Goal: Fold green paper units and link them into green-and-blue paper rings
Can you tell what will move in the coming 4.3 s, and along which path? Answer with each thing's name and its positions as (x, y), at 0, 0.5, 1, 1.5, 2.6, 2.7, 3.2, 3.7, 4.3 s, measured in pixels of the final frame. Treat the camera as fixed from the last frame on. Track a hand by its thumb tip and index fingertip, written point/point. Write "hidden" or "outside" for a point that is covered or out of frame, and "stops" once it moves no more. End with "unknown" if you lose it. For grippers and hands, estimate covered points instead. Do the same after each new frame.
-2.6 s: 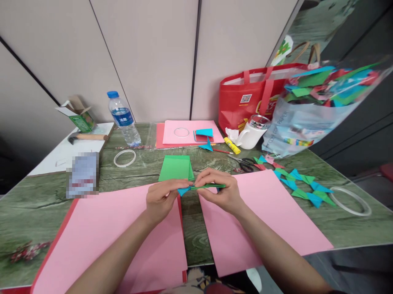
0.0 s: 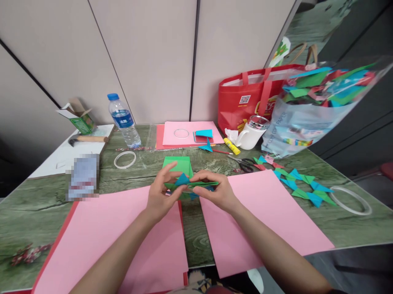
left hand: (184, 187)/(178, 166) (184, 185)/(184, 182) stops

